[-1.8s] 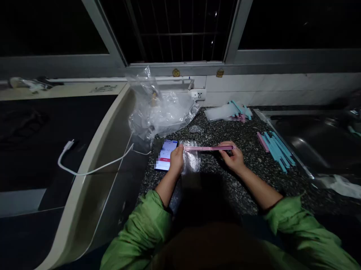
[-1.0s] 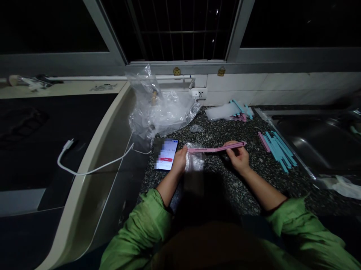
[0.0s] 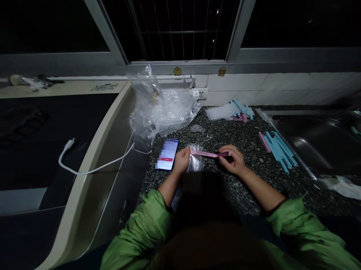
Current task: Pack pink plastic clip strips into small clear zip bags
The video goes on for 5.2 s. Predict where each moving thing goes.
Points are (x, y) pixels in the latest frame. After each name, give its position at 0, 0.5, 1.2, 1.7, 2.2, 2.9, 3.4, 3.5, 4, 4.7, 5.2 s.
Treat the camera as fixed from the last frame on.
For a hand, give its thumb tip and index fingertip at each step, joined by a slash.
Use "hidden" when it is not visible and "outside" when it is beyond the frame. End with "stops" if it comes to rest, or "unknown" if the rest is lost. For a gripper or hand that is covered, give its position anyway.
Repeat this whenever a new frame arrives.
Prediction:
pink plastic sealing clip: (212, 154) (212, 154) (213, 152) (216, 148) (215, 153) (214, 156) (214, 156) (214, 156) (213, 155) (211, 154) (209, 154)
left hand: (191, 145)/(192, 155) (191, 145)/(192, 155) (193, 146)/(195, 151) (200, 154)/(200, 152) (203, 157)/(203, 155) (201, 154)/(201, 155) (203, 155)/(202, 155) (202, 154)/(202, 154) (201, 154)/(201, 154) (204, 155)/(204, 155) (205, 157)/(205, 157)
right hand: (220, 157)/(220, 154) (213, 159)/(214, 153) (216, 154)/(215, 153) (217, 150)/(218, 151) (215, 153)/(215, 153) (213, 157)/(214, 157) (213, 158)/(213, 157) (213, 157)/(213, 157) (218, 156)/(218, 154) (214, 157)/(214, 154) (212, 159)/(212, 155)

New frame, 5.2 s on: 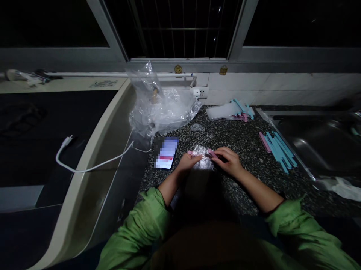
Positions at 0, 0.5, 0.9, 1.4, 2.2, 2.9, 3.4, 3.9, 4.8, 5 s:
pink plastic sealing clip: (209, 153) (207, 155) (206, 156) (205, 156) (204, 156) (203, 157) (205, 158) (205, 159) (209, 150) (216, 145)
long clear plastic bag: (201, 165) (201, 165) (201, 166) (201, 166) (202, 167) (202, 168) (200, 168) (199, 167) (203, 163) (207, 157)
left hand: (205, 156)/(205, 157) (205, 157)/(202, 160) (205, 158)/(201, 162) (207, 159)/(205, 160) (209, 161)/(207, 161) (205, 154)/(200, 158) (203, 154)/(199, 156) (203, 154)/(199, 157) (205, 157)/(201, 161) (203, 157)/(199, 163)
right hand: (212, 159)/(212, 155) (210, 160)/(209, 156) (209, 160)/(208, 156) (208, 160)/(207, 156) (208, 159)/(206, 157) (207, 160)/(206, 158) (208, 160)/(207, 157) (206, 164)/(208, 164) (212, 156)/(212, 155) (217, 150)/(219, 152)

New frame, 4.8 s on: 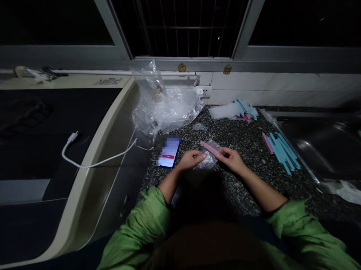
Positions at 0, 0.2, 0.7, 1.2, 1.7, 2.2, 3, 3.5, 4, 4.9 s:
pink plastic sealing clip: (212, 149) (219, 145) (217, 146) (210, 154) (206, 150) (207, 152) (229, 127) (237, 109) (236, 102) (227, 106)
long clear plastic bag: (205, 162) (209, 156) (208, 158) (207, 165) (205, 162) (203, 165) (219, 139) (227, 112) (228, 107) (218, 110)
left hand: (207, 156)/(202, 160) (205, 156)/(201, 162) (203, 153)/(202, 154) (207, 156)/(204, 156) (200, 148)/(198, 149) (202, 150)/(199, 150) (209, 141)/(210, 140) (218, 125)/(212, 115) (221, 119)/(216, 109) (201, 129)/(201, 126)
right hand: (214, 155)/(214, 155) (219, 150)/(221, 151) (218, 150)/(219, 152) (213, 157)/(214, 157) (209, 159)/(213, 161) (214, 154)/(214, 152) (230, 133)/(231, 133) (236, 118)/(237, 119) (235, 110)/(237, 114) (214, 122)/(217, 122)

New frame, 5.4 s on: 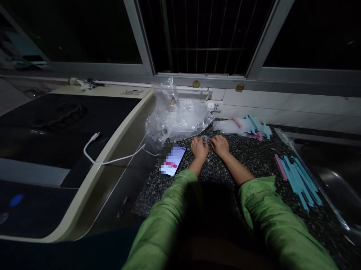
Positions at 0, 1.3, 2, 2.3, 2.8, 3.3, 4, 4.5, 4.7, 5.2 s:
small clear zip bag: (206, 140) (215, 156) (217, 161) (218, 162) (221, 166) (218, 168) (219, 164) (220, 161) (221, 162) (220, 165)
left hand: (205, 143)/(204, 140) (209, 163)/(210, 165) (205, 165)/(206, 167) (205, 164)/(206, 166) (209, 167)/(211, 166) (211, 168)/(212, 169) (208, 162)/(208, 165) stops
right hand: (210, 142)/(210, 142) (221, 160)/(220, 164) (227, 168)/(227, 172) (228, 168)/(228, 170) (234, 168)/(231, 169) (228, 172)/(225, 172) (234, 169)/(230, 168) (237, 164)/(234, 162) (231, 166)/(230, 168) (228, 169)/(229, 173)

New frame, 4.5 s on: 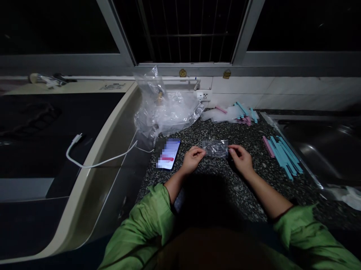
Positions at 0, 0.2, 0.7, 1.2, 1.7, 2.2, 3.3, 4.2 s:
small clear zip bag: (215, 148) (216, 149) (215, 152) (215, 153) (214, 151) (216, 152) (209, 159) (210, 163)
right hand: (230, 149)/(227, 147) (226, 151)/(224, 154) (223, 154)/(224, 158) (227, 153)/(227, 156) (223, 154)/(223, 156) (230, 154)/(226, 154) (215, 167)/(219, 170) (217, 157)/(218, 159)

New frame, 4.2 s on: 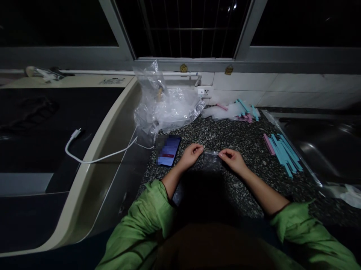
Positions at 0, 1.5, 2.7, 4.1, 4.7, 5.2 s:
small clear zip bag: (210, 160) (212, 161) (211, 163) (211, 161) (212, 163) (217, 156)
left hand: (203, 148)/(204, 149) (208, 155)/(207, 157) (209, 157)/(208, 158) (207, 155)/(207, 157) (210, 157)/(209, 159) (211, 160)/(208, 163)
right hand: (218, 154)/(218, 157) (217, 156)/(216, 158) (215, 157)/(216, 160) (216, 157)/(217, 160) (217, 157)/(217, 161) (225, 150)/(224, 153)

